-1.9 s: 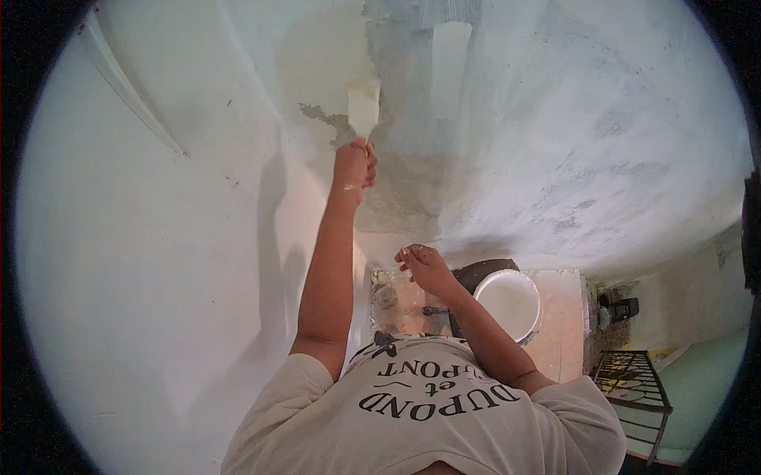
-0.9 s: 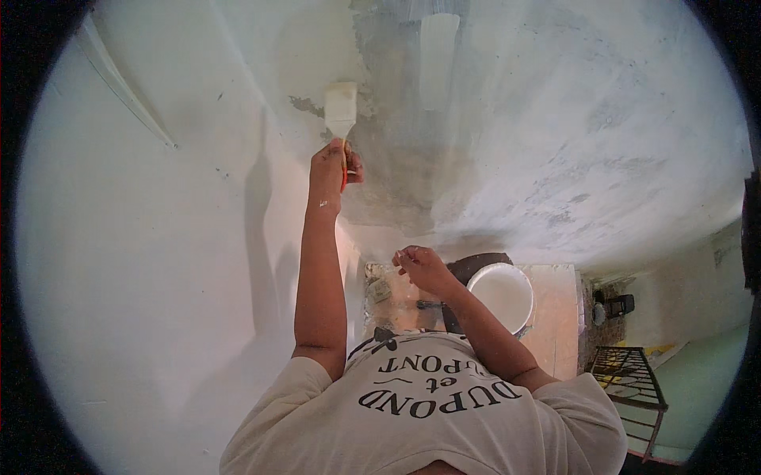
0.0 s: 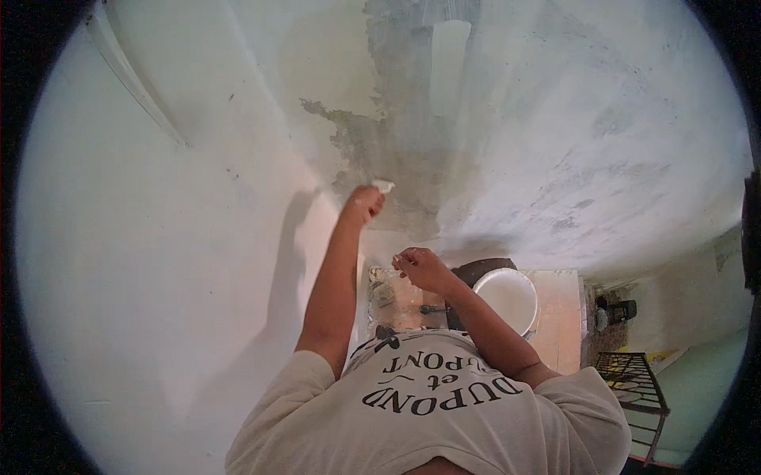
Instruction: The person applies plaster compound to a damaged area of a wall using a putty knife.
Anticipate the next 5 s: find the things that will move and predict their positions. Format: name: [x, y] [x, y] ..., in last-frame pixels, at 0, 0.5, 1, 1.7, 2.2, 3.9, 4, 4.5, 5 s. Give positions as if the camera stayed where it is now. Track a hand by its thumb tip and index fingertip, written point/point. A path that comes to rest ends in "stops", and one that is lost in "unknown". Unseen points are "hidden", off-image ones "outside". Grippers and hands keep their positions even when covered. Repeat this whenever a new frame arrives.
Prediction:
wide paint-covered brush with yellow and red handle: [380, 190] [379, 135] [402, 213] [400, 163] [416, 207] [408, 134] [418, 176] [419, 140] [427, 184]
left hand: [379, 196]/[379, 201] [376, 155]/[382, 167] [401, 222]/[401, 224] [400, 183]/[402, 189] [414, 213]/[413, 214] [411, 146]/[417, 163] [418, 186]/[423, 202] [414, 149]/[419, 168] [428, 195]/[430, 205]
right hand: [396, 259]/[398, 264] [401, 263]/[404, 268] [420, 264]/[422, 269] [422, 270]/[423, 274] [427, 271]/[428, 276] [419, 265]/[420, 270] [420, 265]/[421, 270] [428, 264]/[427, 270] [440, 269]/[440, 278]

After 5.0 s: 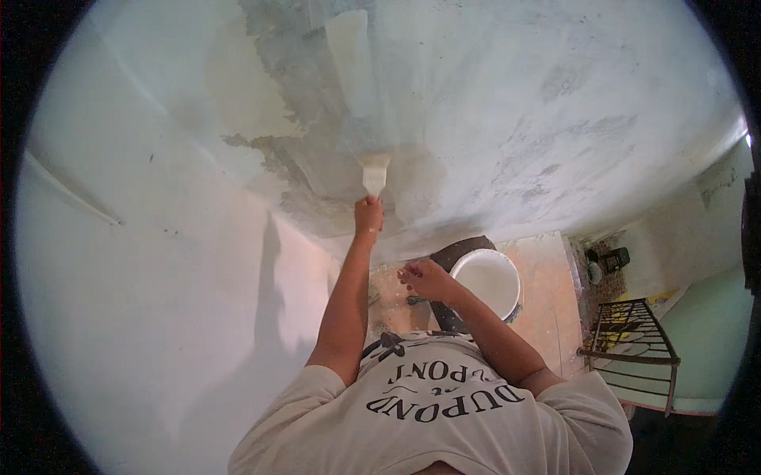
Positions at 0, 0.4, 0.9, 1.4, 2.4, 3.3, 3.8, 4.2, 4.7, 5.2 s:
wide paint-covered brush with yellow and red handle: [373, 185] [380, 221] [303, 120] [330, 186] [289, 168] [294, 192] [301, 176] [338, 241] [304, 190] [354, 240]
left hand: [377, 196]/[381, 207] [381, 223]/[387, 235] [305, 137]/[321, 151] [331, 196]/[341, 208] [292, 183]/[298, 194] [293, 194]/[295, 203] [304, 188]/[311, 199] [337, 246]/[341, 252] [313, 203]/[316, 217] [352, 246]/[355, 253]
right hand: [401, 273]/[405, 279] [416, 279]/[419, 286] [399, 272]/[404, 278] [382, 275]/[386, 278] [366, 276]/[373, 281] [366, 275]/[372, 278] [366, 277]/[373, 281] [371, 274]/[377, 278] [383, 270]/[390, 279] [408, 272]/[411, 282]

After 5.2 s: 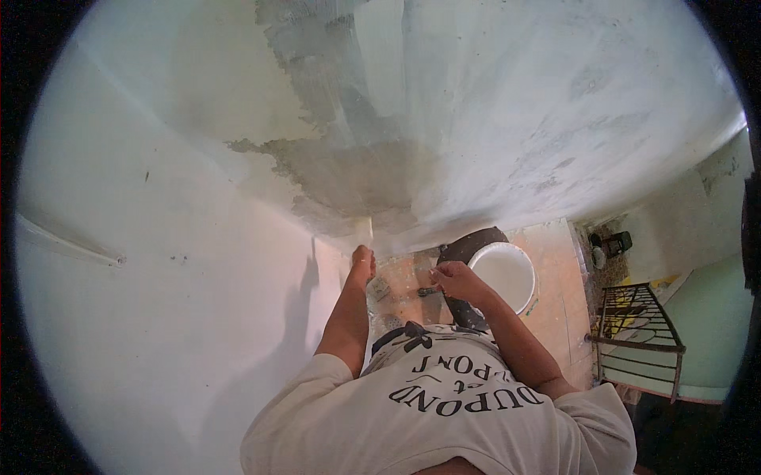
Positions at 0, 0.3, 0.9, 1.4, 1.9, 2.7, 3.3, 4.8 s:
wide paint-covered brush with yellow and red handle: [364, 237] [361, 222] [340, 188] [364, 218] [378, 220] [446, 254] [494, 308] [491, 291]
left hand: [362, 243]/[365, 251] [363, 225]/[362, 228] [342, 202]/[348, 219] [368, 227]/[374, 235] [376, 222]/[381, 233] [459, 266]/[464, 270] [499, 321]/[502, 326] [473, 349]/[476, 350]
right hand: [429, 274]/[431, 282] [424, 274]/[426, 283] [417, 281]/[421, 291] [438, 295]/[441, 304] [441, 296]/[443, 303] [488, 299]/[484, 303] [508, 322]/[507, 327] [492, 284]/[495, 284]

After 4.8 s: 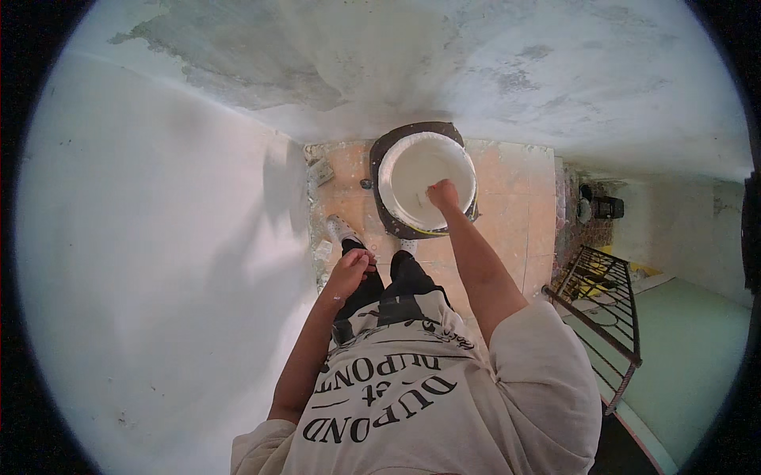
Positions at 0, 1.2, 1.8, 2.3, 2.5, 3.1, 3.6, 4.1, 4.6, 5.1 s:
wide paint-covered brush with yellow and red handle: [428, 196] [422, 213] [411, 196] [366, 181] [347, 186] [258, 154] [185, 97] [164, 41] [192, 77] [134, 30]
left hand: [365, 256]/[371, 258] [384, 245]/[390, 249] [388, 239]/[391, 240] [384, 204]/[390, 201] [372, 203]/[382, 202] [278, 170]/[282, 167] [196, 118]/[205, 119] [179, 59]/[180, 60] [194, 83]/[198, 94] [140, 47]/[144, 53]
right hand: [430, 188]/[435, 190] [420, 233]/[425, 234] [415, 225]/[413, 232] [387, 215]/[379, 218] [374, 222]/[369, 225] [358, 185]/[356, 198] [299, 133]/[302, 150] [246, 116]/[251, 131] [236, 129]/[243, 142] [230, 122]/[238, 137]

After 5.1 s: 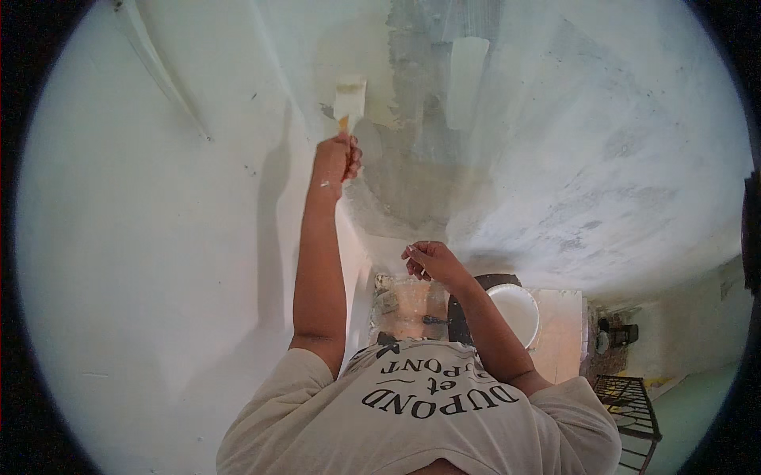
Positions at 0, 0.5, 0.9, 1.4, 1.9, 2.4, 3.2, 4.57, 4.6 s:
wide paint-covered brush with yellow and red handle: [347, 115] [373, 212] [342, 107] [376, 182] [352, 119] [359, 143] [352, 85] [381, 140] [383, 154]
left hand: [345, 135]/[353, 147] [369, 218]/[372, 224] [338, 124]/[347, 130] [378, 196]/[381, 203] [353, 125]/[357, 131] [363, 159]/[367, 169] [351, 116]/[357, 122] [378, 145]/[390, 162] [381, 158]/[391, 176]
right hand: [408, 249]/[406, 261] [410, 257]/[407, 269] [419, 263]/[415, 276] [437, 277]/[433, 289] [439, 270]/[436, 283] [421, 275]/[419, 288] [415, 282]/[414, 293] [434, 225]/[432, 229] [433, 228]/[430, 231]

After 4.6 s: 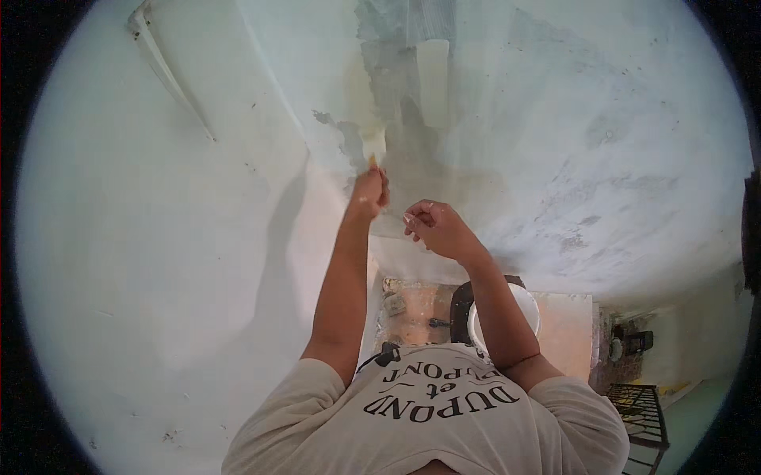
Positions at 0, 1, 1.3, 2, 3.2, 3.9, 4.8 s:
wide paint-covered brush with yellow and red handle: [375, 154] [356, 166] [371, 236] [343, 70] [399, 68] [437, 155] [468, 198]
left hand: [372, 159]/[382, 174] [356, 184]/[358, 186] [369, 232]/[371, 239] [344, 89]/[355, 101] [401, 96]/[407, 98] [432, 158]/[437, 172] [470, 219]/[476, 230]
right hand: [411, 217]/[411, 220] [398, 247]/[402, 253] [394, 260]/[398, 264] [398, 258]/[402, 265] [458, 286]/[458, 291] [464, 291]/[464, 297] [486, 226]/[465, 227]

